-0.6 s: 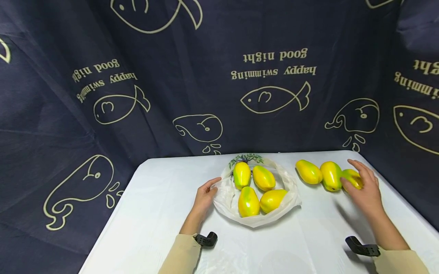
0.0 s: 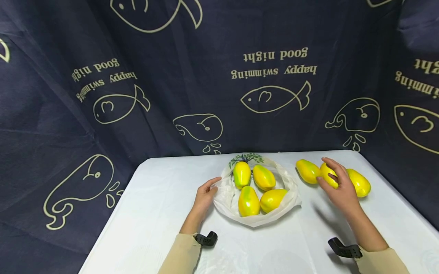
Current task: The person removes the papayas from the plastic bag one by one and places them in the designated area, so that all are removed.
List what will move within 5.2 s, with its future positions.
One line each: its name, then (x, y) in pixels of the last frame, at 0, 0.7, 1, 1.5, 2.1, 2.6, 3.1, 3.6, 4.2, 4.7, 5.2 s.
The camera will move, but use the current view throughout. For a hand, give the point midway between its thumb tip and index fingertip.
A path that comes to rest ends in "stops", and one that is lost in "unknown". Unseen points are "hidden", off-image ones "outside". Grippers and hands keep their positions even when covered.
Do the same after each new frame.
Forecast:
yellow-green papaya: (274, 201) (274, 201) (274, 201) (274, 201) (274, 202) (273, 202) (273, 202) (274, 200) (282, 191) (294, 189) (311, 190)
right hand: (322, 169) (296, 176) (289, 179) (279, 186) (276, 196) (275, 201) (275, 202) (276, 200) (285, 192) (298, 190) (314, 191)

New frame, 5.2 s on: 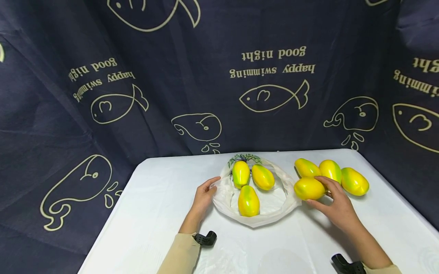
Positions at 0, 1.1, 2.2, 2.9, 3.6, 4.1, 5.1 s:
yellow-green papaya: (309, 189) (336, 194) (335, 196) (335, 199) (335, 202) (333, 196) (332, 197)
right hand: (313, 190) (342, 195) (341, 197) (338, 196) (332, 198) (331, 193) (330, 192)

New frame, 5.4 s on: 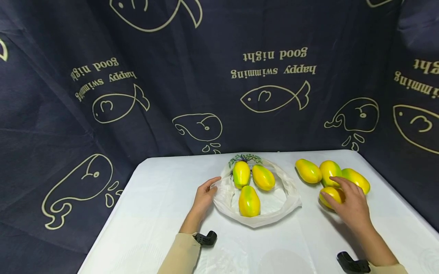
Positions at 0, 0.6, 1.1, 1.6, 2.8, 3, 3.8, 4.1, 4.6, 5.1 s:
right hand: (329, 187) (306, 174) (291, 174) (284, 179) (287, 183) stops

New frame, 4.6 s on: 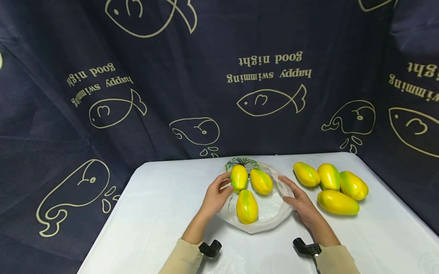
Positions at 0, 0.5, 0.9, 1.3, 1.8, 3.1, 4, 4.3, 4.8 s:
yellow-green papaya: (247, 206) (247, 206) (247, 206) (248, 206) (248, 206) (246, 202) (223, 182) (217, 180) (204, 179)
left hand: (233, 180) (241, 190) (244, 195) (247, 199) (248, 200) (245, 195) (220, 175) (214, 174) (201, 172)

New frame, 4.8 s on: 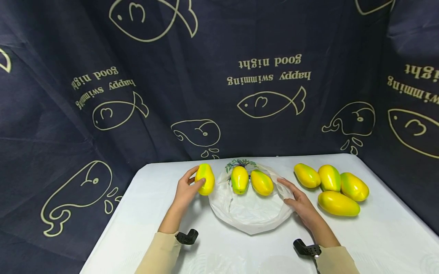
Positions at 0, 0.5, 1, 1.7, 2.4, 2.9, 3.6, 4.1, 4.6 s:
yellow-green papaya: (204, 180) (192, 182) (185, 185) (185, 187) stops
left hand: (202, 173) (189, 175) (183, 179) (183, 181) (183, 182) (182, 181) (183, 174) (198, 166) (217, 165)

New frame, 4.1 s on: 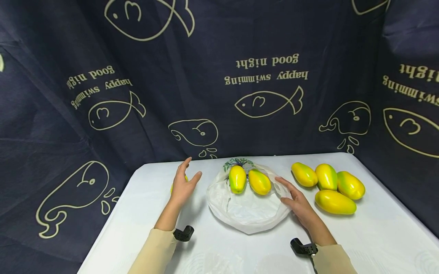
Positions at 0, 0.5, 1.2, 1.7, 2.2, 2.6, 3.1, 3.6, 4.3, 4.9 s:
yellow-green papaya: (237, 180) (237, 180) (237, 180) (237, 180) (238, 180) (238, 180) (238, 180) (237, 178) (228, 167) (211, 166)
left hand: (195, 166) (214, 165) (229, 170) (234, 173) (237, 175) (238, 176) (238, 177) (236, 176) (225, 167) (208, 166)

